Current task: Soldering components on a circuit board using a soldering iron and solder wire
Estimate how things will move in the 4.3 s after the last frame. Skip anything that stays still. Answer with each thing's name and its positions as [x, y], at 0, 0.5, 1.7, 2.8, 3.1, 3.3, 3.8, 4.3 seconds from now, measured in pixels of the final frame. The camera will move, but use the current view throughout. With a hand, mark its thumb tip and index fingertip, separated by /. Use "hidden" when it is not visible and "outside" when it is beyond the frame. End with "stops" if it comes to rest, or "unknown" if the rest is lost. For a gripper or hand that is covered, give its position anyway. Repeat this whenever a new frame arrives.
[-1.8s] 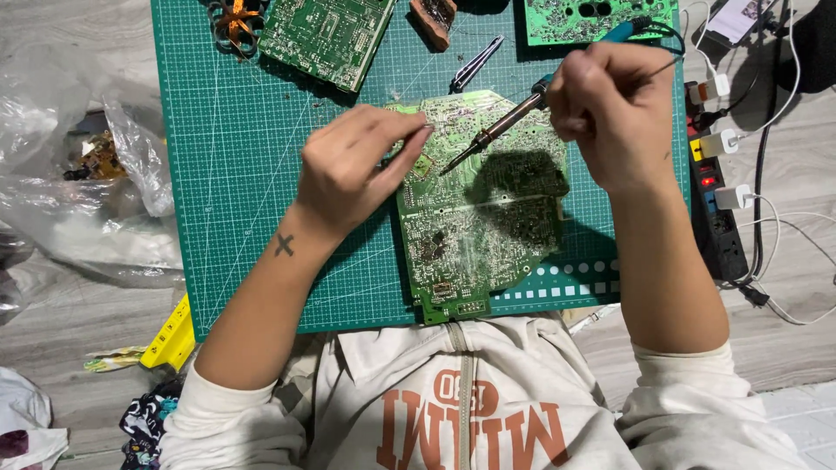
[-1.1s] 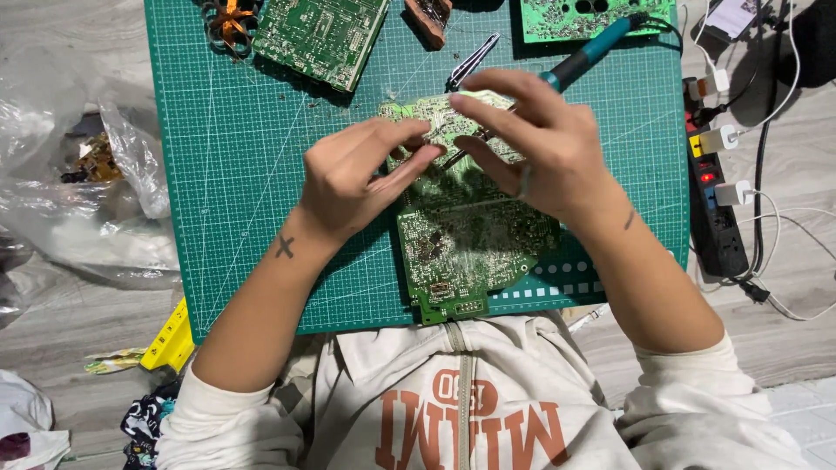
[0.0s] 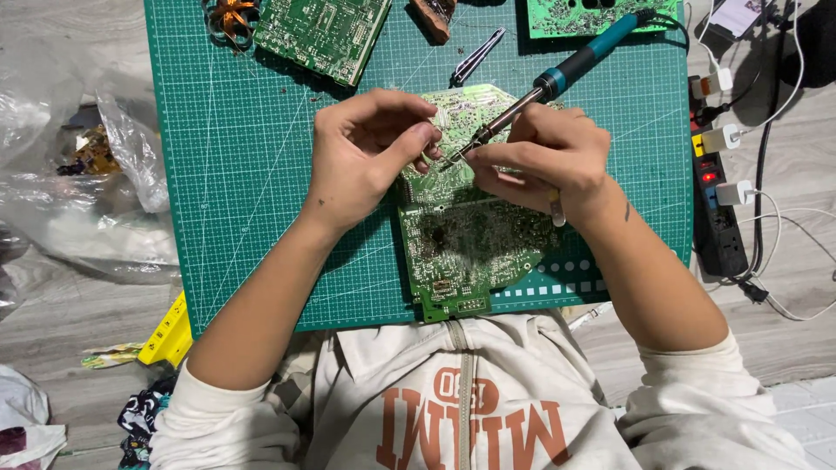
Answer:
thin solder wire: [435, 141] [441, 129] [451, 146] [368, 118] [272, 117] [288, 118] [431, 138] [424, 126]
flat metal tweezers: [556, 209] [558, 180] [544, 202] [531, 172] [536, 163] [555, 155] [550, 139] [524, 122]
left hand: [431, 128]/[435, 110] [429, 128]/[436, 114] [437, 156]/[448, 135] [372, 119]/[319, 10] [254, 52]/outside [241, 70]/[244, 20] [444, 152]/[448, 128] [437, 142]/[430, 120]
right hand: [478, 154]/[469, 150] [493, 123]/[471, 123] [469, 139]/[455, 160] [474, 140]/[460, 149] [476, 135]/[473, 138] [480, 125]/[482, 129] [472, 122]/[473, 121] [455, 147]/[449, 142]

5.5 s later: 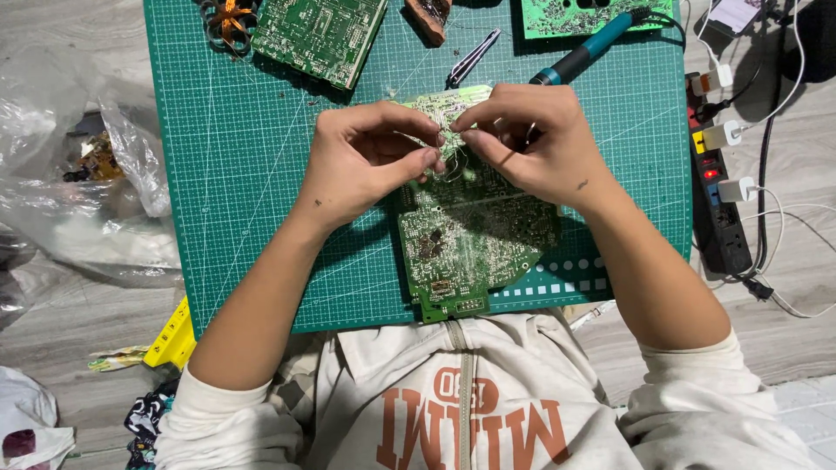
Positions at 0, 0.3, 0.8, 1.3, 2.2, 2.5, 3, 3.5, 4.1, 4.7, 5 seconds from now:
flat metal tweezers: [530, 132] [537, 142] [532, 127] [524, 183] [542, 136] [557, 144] [552, 164] [555, 157] [559, 154] [544, 156] [524, 181]
left hand: [441, 158]/[438, 137] [438, 160]/[439, 145] [447, 158]/[442, 149] [440, 169]/[441, 162] [443, 159]/[448, 153] [452, 165]/[449, 150] [446, 161]/[449, 145] [450, 167]/[449, 149] [446, 166]/[442, 164] [446, 159]/[448, 155] [448, 172]/[456, 162]
right hand: [463, 129]/[457, 132] [468, 139]/[452, 136] [453, 152]/[458, 151] [458, 152]/[459, 160] [466, 158]/[475, 142] [468, 159]/[469, 151] [463, 157]/[468, 152] [463, 156]/[462, 154] [466, 154]/[466, 158] [470, 146]/[464, 144] [464, 158]/[449, 149]

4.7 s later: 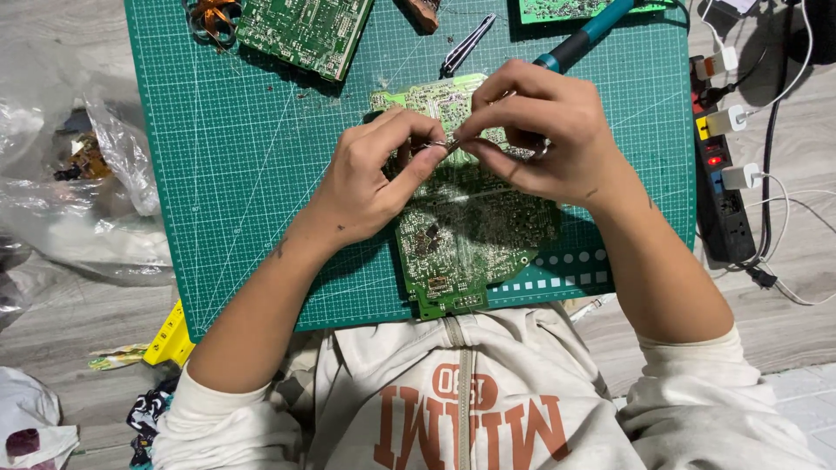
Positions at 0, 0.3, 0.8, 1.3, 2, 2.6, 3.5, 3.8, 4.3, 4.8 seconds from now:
thin solder wire: [441, 145] [441, 151] [436, 166] [443, 149] [452, 145] [443, 148] [442, 144] [447, 152] [449, 161] [432, 127]
flat metal tweezers: [542, 148] [522, 174] [504, 181] [509, 146] [497, 109] [518, 102] [552, 91] [524, 103] [518, 102] [507, 161]
left hand: [440, 152]/[442, 148] [443, 166]/[451, 155] [439, 183]/[446, 170] [439, 159]/[428, 164] [439, 155]/[438, 158] [436, 152]/[435, 154] [432, 144]/[435, 147] [437, 147]/[440, 149] [439, 151]/[438, 152] [421, 124]/[417, 133]
right hand: [464, 138]/[458, 136] [459, 151]/[442, 142] [461, 165]/[432, 149] [472, 151]/[446, 124] [464, 141]/[465, 150] [501, 140]/[518, 154] [461, 125]/[467, 128] [452, 137]/[457, 147] [446, 139]/[448, 141] [433, 148]/[442, 125]

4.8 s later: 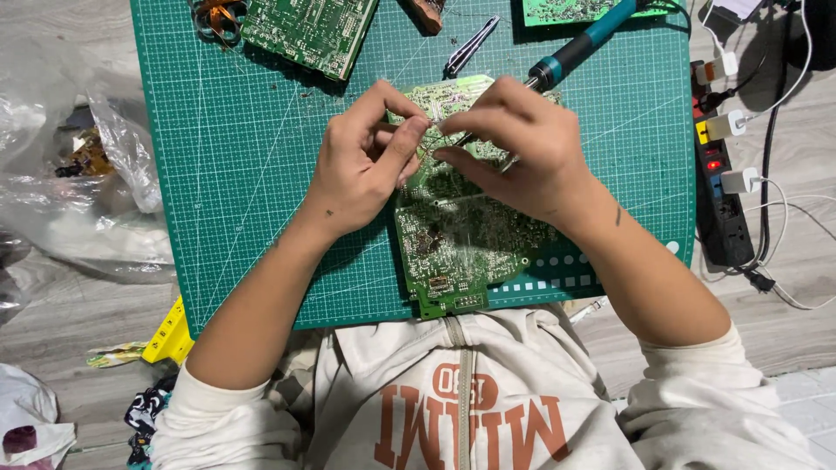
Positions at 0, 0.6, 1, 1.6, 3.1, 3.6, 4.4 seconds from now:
thin solder wire: [435, 127] [427, 135] [395, 90] [430, 112] [424, 158] [364, 90] [348, 76]
flat metal tweezers: [509, 161] [575, 101] [626, 55] [535, 91] [508, 108] [577, 100] hidden
left hand: [424, 124]/[420, 133] [400, 99]/[398, 106] [380, 89]/[379, 95] [415, 112]/[411, 118] [419, 112]/[408, 122] [340, 62]/[336, 70] [310, 46]/[301, 48]
right hand: [436, 147]/[445, 124] [493, 162]/[484, 165] [546, 56]/[561, 81] [454, 110]/[445, 115] [439, 138]/[448, 154] [492, 126]/[523, 150] [591, 22]/[557, 16]

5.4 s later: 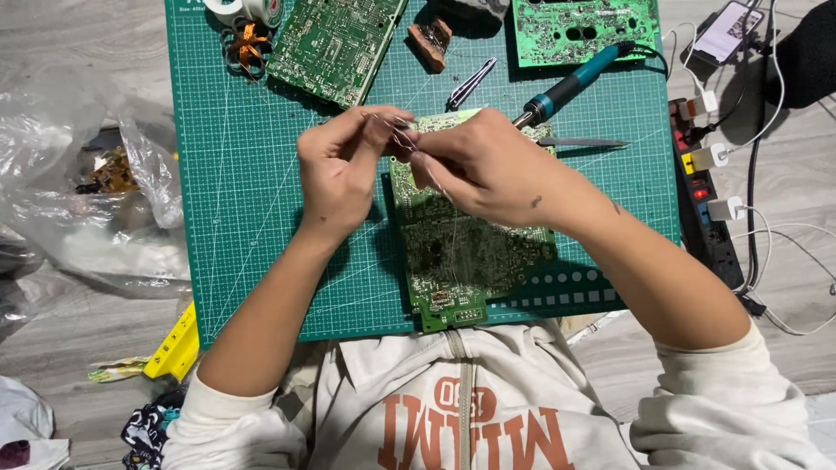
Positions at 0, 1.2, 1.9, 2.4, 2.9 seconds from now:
thin solder wire: [404, 138] [469, 137] [534, 108] [503, 101] [556, 69]
left hand: [387, 110]/[405, 120] [469, 140]/[471, 145] [486, 133]/[476, 102] [447, 137]/[423, 120] [424, 141]/[405, 131]
right hand: [416, 157]/[424, 187] [455, 166]/[445, 96] [497, 121]/[528, 108] [469, 102]/[506, 98] [524, 67]/[560, 68]

